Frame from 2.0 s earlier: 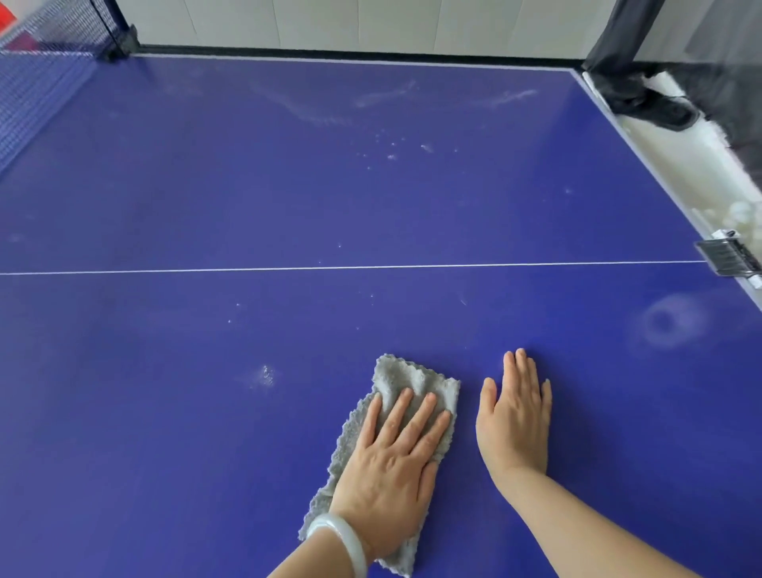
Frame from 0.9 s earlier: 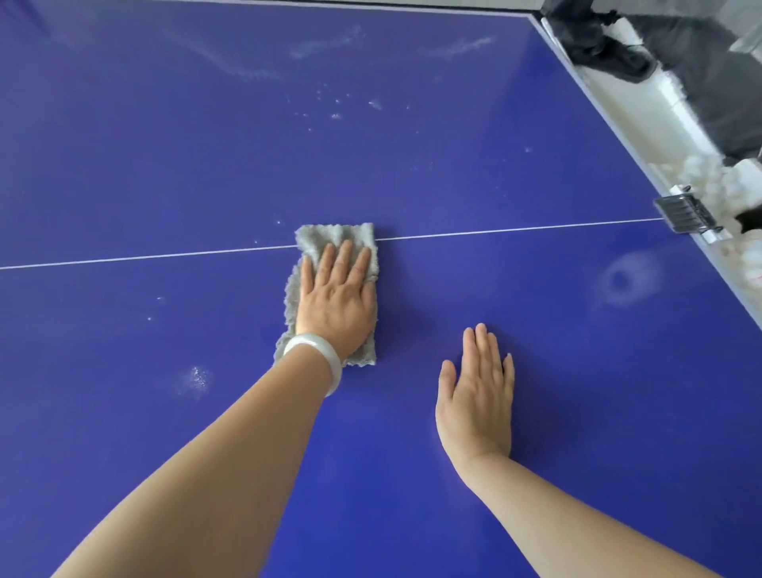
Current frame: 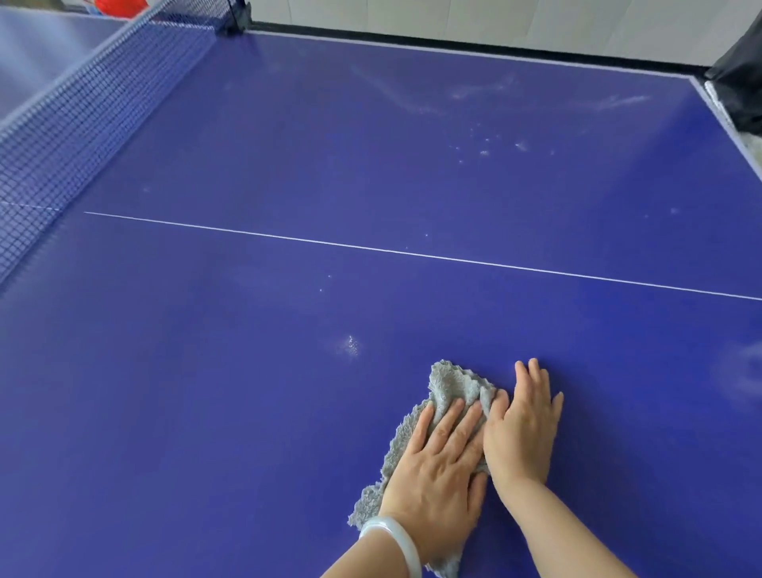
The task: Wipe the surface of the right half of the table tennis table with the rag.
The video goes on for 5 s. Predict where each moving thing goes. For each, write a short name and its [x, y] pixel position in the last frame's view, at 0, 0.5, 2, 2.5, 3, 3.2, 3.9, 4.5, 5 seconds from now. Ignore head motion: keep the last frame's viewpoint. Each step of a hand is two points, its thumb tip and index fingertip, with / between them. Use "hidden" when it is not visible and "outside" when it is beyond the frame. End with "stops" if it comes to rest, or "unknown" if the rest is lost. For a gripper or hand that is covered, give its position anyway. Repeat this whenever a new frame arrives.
gray cleaning rag: [429, 462] [395, 445] [334, 293] [389, 379] [345, 437] [255, 422] [255, 427] [163, 492] outside
left hand: [484, 471]/[487, 416] [439, 443]/[437, 391] [364, 285]/[361, 254] [427, 377]/[428, 337] [384, 434]/[380, 385] [293, 414]/[289, 367] [290, 418]/[280, 373] [206, 476]/[188, 426] [155, 557]/[136, 502]
right hand: [507, 395]/[522, 366] [491, 390]/[519, 369] [459, 342]/[476, 316] [457, 344]/[475, 318] [452, 344]/[476, 319] [451, 344]/[475, 319] [357, 525]/[374, 469] [356, 525]/[375, 467] [364, 517]/[376, 464]

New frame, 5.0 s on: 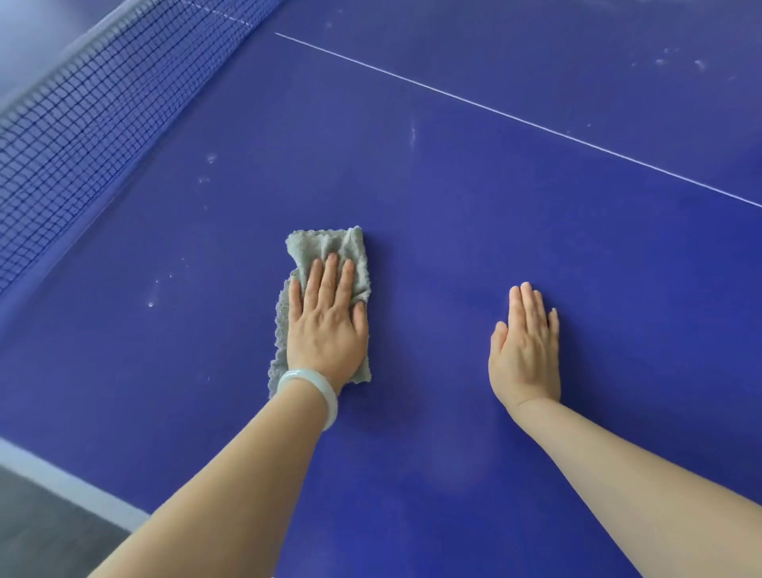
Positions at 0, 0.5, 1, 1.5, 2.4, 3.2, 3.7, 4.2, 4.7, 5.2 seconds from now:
gray cleaning rag: [321, 310] [280, 361] [282, 361] [247, 426] [143, 433] [188, 382] [192, 364] [140, 350] [123, 271] [66, 282]
left hand: [353, 300]/[340, 261] [320, 356]/[308, 312] [316, 349]/[301, 306] [280, 424]/[284, 373] [185, 418]/[158, 375] [229, 373]/[222, 325] [231, 370]/[242, 321] [176, 348]/[170, 301] [155, 264]/[146, 227] [101, 271]/[83, 234]
right hand: [505, 325]/[520, 292] [507, 324]/[522, 291] [413, 399]/[431, 353] [419, 394]/[432, 351] [417, 395]/[432, 349] [415, 400]/[430, 353] [284, 303]/[306, 268] [287, 305]/[311, 274] stops

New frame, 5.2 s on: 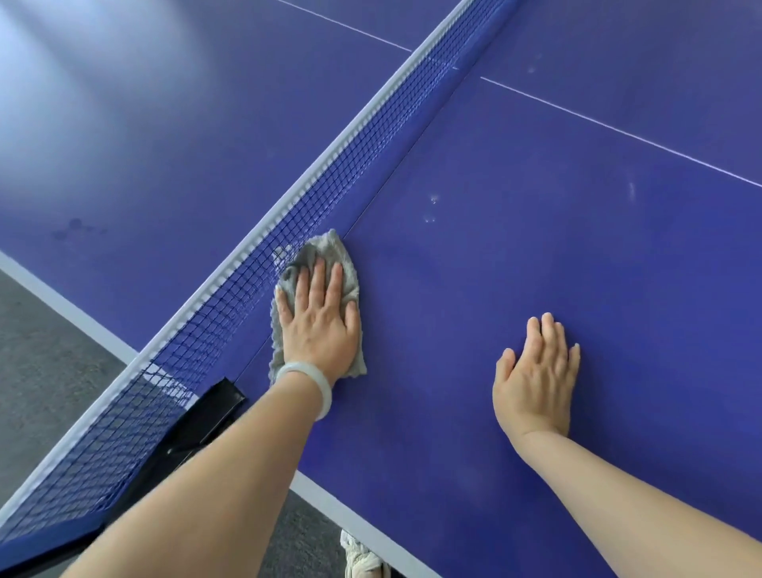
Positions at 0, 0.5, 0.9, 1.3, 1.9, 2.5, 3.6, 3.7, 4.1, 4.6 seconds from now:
gray cleaning rag: [317, 307] [331, 386] [312, 390] [338, 417] [351, 478] [414, 479] [394, 246] [427, 228] [449, 279] [472, 261]
left hand: [347, 301]/[332, 264] [356, 373]/[334, 329] [252, 455]/[255, 403] [264, 430]/[276, 462] [251, 438]/[288, 437] [293, 453]/[276, 464] [333, 324]/[319, 284] [332, 323]/[318, 283] [333, 322]/[319, 281] [405, 222]/[392, 188]
right hand: [511, 355]/[539, 326] [483, 358]/[503, 323] [265, 380]/[262, 337] [315, 432]/[288, 401] [307, 489]/[301, 457] [372, 488]/[367, 437] [367, 244]/[359, 210] [400, 225]/[402, 192] [426, 281]/[419, 247] [447, 257]/[444, 225]

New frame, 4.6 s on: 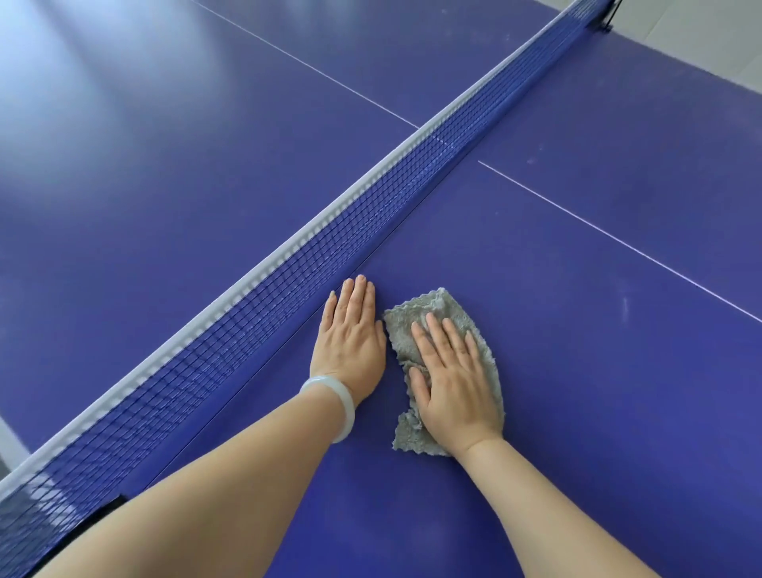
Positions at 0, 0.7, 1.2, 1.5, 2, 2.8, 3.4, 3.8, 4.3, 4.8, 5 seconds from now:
gray cleaning rag: [444, 372] [465, 249] [469, 230] [461, 221] [474, 224] [552, 309] [613, 310] [647, 309] [646, 319] [611, 352] [703, 387]
left hand: [375, 315]/[365, 274] [377, 317]/[367, 271] [376, 316]/[365, 270] [377, 316]/[366, 271] [377, 316]/[366, 270] [377, 314]/[373, 274] [494, 343]/[489, 299] [499, 344]/[490, 297] [492, 342]/[495, 300] stops
right hand: [416, 364]/[419, 323] [440, 243]/[434, 217] [456, 215]/[461, 187] [443, 208]/[447, 181] [459, 211]/[473, 186] [534, 293]/[551, 263] [605, 292]/[626, 268] [636, 288]/[659, 265] [639, 303]/[658, 279] [599, 351]/[614, 319] [701, 363]/[721, 344]

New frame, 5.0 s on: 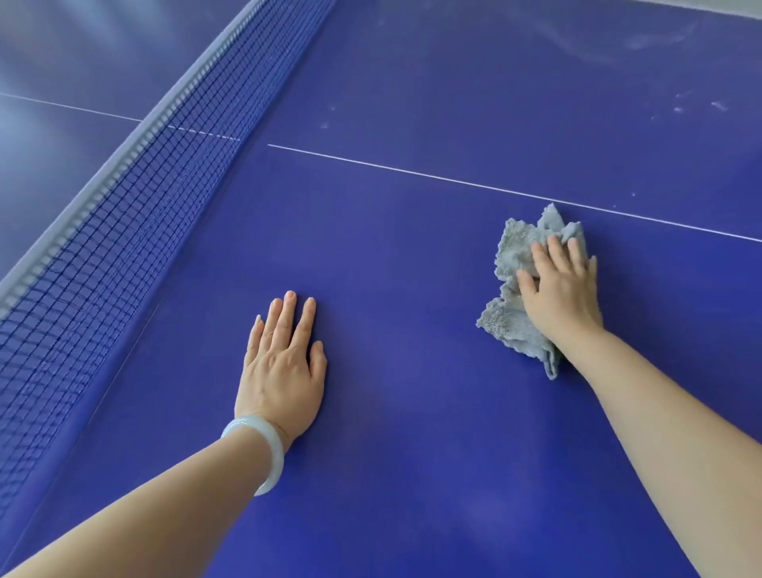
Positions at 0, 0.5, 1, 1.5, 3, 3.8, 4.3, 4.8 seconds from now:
gray cleaning rag: [538, 290] [415, 386] [395, 442] [485, 455] outside outside outside outside
left hand: [312, 340]/[304, 295] [313, 340]/[304, 297] [305, 340]/[306, 300] [290, 358]/[300, 314] [335, 546]/[333, 474] outside/[450, 566] outside outside
right hand: [526, 268]/[541, 242] [397, 371]/[391, 327] [385, 427]/[372, 380] [472, 434]/[488, 385] outside/[628, 552] outside outside outside

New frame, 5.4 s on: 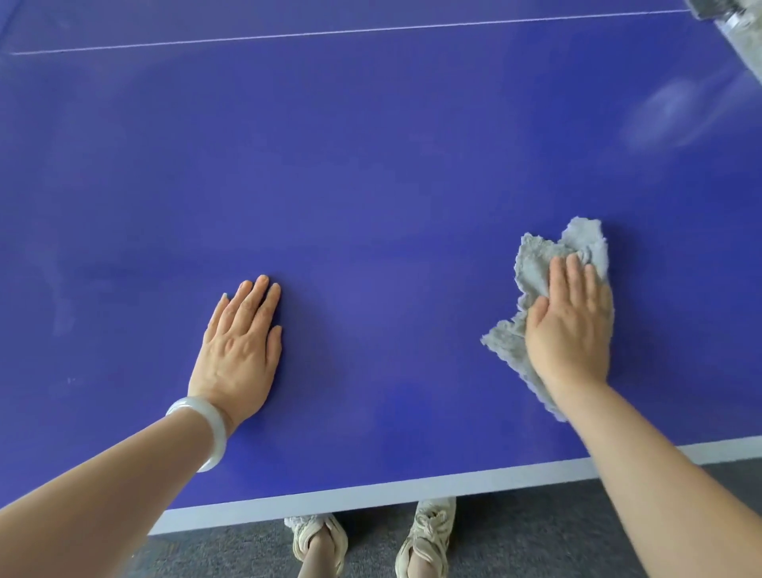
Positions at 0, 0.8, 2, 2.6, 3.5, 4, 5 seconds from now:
gray cleaning rag: [555, 316] [512, 349] [505, 306] [584, 264] [571, 135] [452, 136] [426, 99]
left hand: [273, 326]/[267, 289] [429, 319]/[423, 275] [432, 320]/[419, 281] [486, 201]/[473, 166] [404, 164]/[383, 136] [401, 148]/[375, 118] [387, 130]/[359, 105]
right hand: [548, 299]/[568, 266] [501, 335]/[528, 298] [492, 298]/[500, 258] [574, 246]/[583, 214] [559, 121]/[568, 90] [437, 135]/[416, 111] [414, 94]/[420, 65]

